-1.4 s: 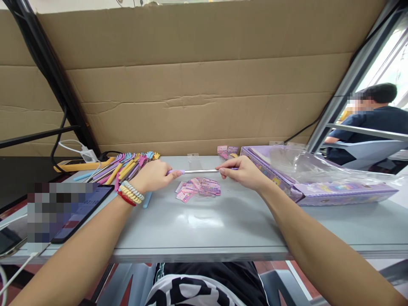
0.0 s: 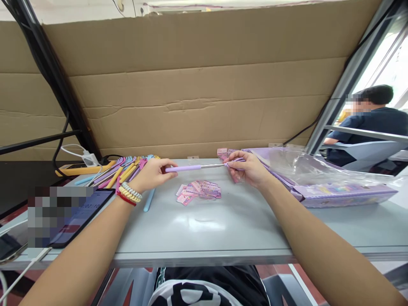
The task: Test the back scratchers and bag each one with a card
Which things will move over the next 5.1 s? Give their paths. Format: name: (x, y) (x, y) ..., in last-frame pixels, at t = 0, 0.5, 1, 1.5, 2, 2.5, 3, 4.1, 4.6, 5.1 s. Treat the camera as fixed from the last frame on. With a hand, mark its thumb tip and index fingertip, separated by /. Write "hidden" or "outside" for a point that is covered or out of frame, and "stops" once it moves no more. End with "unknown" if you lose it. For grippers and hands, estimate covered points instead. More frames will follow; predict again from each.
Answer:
purple telescopic back scratcher: (204, 166) (239, 171) (212, 182) (195, 179) (212, 178) (212, 178) (213, 179) (216, 185) (215, 188) (231, 177)
left hand: (178, 174)/(178, 172) (212, 200)/(208, 201) (219, 224)/(202, 224) (220, 200)/(220, 205) (229, 209)/(216, 217) (229, 209)/(214, 217) (228, 211)/(215, 218) (230, 213)/(214, 219) (229, 214)/(213, 221) (224, 196)/(216, 204)
right hand: (227, 165)/(231, 160) (255, 136)/(252, 151) (186, 139)/(212, 149) (161, 176)/(193, 180) (189, 132)/(208, 149) (184, 162)/(212, 160) (190, 164)/(214, 165) (212, 133)/(222, 158) (210, 140)/(220, 165) (259, 135)/(250, 160)

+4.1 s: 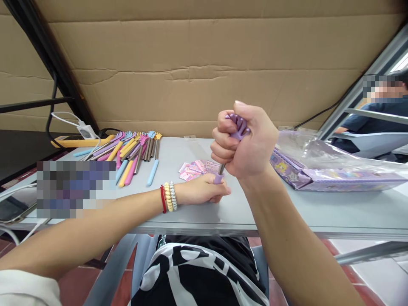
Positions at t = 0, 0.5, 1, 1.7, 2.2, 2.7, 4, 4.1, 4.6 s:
purple telescopic back scratcher: (224, 162) (223, 165) (242, 155) (203, 152) (200, 138) (224, 117) (195, 137) (193, 147) (193, 152)
left hand: (235, 191)/(217, 196) (233, 192)/(216, 198) (230, 174)/(221, 182) (194, 154)/(195, 152) (174, 139)/(173, 141) (130, 121)/(132, 124) (181, 137)/(177, 142) (194, 144)/(188, 151) (200, 153)/(193, 155)
right hand: (231, 96)/(238, 130) (229, 105)/(234, 139) (286, 104)/(267, 135) (214, 153)/(215, 155) (237, 142)/(238, 144) (329, 109)/(345, 113) (245, 123)/(237, 129) (219, 142)/(220, 137) (211, 159)/(211, 146)

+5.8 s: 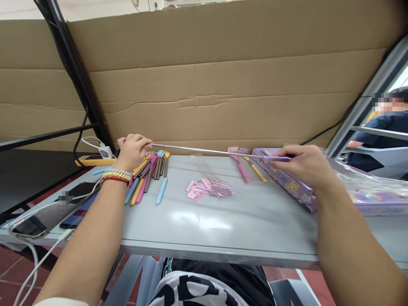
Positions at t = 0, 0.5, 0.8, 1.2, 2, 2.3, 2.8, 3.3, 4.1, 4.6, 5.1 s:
purple telescopic back scratcher: (207, 150) (215, 148) (218, 143) (221, 144) (202, 168) (204, 170) (207, 158) (225, 145) (207, 147) (205, 150) (199, 159)
left hand: (148, 144)/(151, 146) (131, 141)/(132, 141) (134, 143)/(135, 144) (143, 143)/(143, 145) (207, 170)/(203, 172) (209, 171)/(203, 172) (191, 157)/(187, 160) (160, 141)/(160, 144) (133, 140)/(130, 151) (122, 138)/(120, 150) (181, 147)/(171, 159)
right hand: (269, 162)/(273, 162) (297, 159)/(306, 155) (312, 142)/(313, 143) (384, 125)/(328, 131) (219, 180)/(220, 166) (222, 179)/(224, 172) (244, 169)/(248, 162) (300, 154)/(307, 150) (312, 142)/(312, 141) (349, 133)/(315, 140) (255, 148)/(246, 160)

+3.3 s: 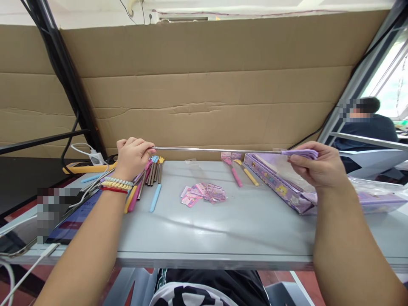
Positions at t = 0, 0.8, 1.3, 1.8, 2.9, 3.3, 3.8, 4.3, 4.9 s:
purple telescopic back scratcher: (218, 150) (201, 152) (199, 155) (194, 164) (212, 172) (221, 168) (250, 156) (239, 162) (227, 171)
left hand: (155, 147)/(155, 150) (127, 146)/(123, 157) (115, 145)/(113, 157) (175, 152)/(166, 165) (194, 174)/(188, 174) (201, 177)/(198, 180) (200, 181)/(197, 164) (204, 197)/(202, 182) (206, 204)/(207, 186)
right hand: (287, 158)/(293, 154) (298, 147)/(297, 146) (329, 138)/(300, 144) (246, 153)/(238, 164) (224, 174)/(224, 170) (229, 171)/(227, 165) (247, 150)/(243, 161) (235, 164)/(241, 175) (221, 183)/(234, 187)

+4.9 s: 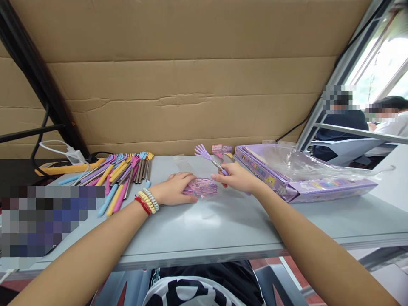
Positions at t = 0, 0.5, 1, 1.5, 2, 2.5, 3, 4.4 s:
purple telescopic back scratcher: (217, 165) (217, 169) (220, 165) (219, 167) (211, 174) (216, 166) (226, 166) (223, 169)
clear plastic sleeve bag: (189, 170) (187, 172) (162, 147) (150, 166) (126, 165) (125, 166) (152, 169) (174, 173)
left hand: (197, 199)/(197, 181) (198, 194)/(197, 173) (187, 177)/(195, 159) (184, 178)/(189, 168) (176, 168)/(172, 158) (177, 169)/(173, 158) (186, 175)/(181, 162) (188, 176)/(183, 169)
right hand: (211, 178)/(224, 181) (213, 186)/(220, 178) (214, 179)/(223, 178) (210, 177)/(225, 180) (212, 178)/(223, 182) (220, 168)/(223, 172) (214, 175)/(213, 170) (220, 170)/(234, 179)

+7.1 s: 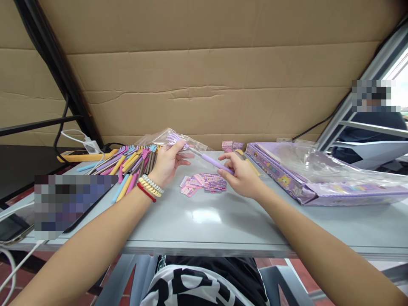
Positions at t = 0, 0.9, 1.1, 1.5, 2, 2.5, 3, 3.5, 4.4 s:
purple telescopic back scratcher: (200, 154) (192, 154) (193, 157) (196, 154) (198, 156) (190, 155) (190, 156) (191, 156) (205, 153)
clear plastic sleeve bag: (171, 142) (172, 141) (182, 146) (193, 150) (195, 150) (189, 156) (189, 155) (190, 155) (202, 143)
left hand: (188, 142)/(187, 145) (192, 146)/(193, 151) (200, 154)/(202, 160) (212, 166)/(211, 174) (206, 158)/(202, 159) (199, 156)/(195, 158) (198, 159)/(195, 159) (199, 161)/(197, 160) (215, 183)/(214, 160)
right hand: (219, 170)/(218, 162) (217, 186)/(221, 176) (214, 193)/(226, 179) (211, 194)/(209, 162) (210, 192)/(203, 163) (216, 209)/(206, 166) (212, 189)/(213, 189) (211, 196)/(209, 190) (212, 185)/(214, 181)

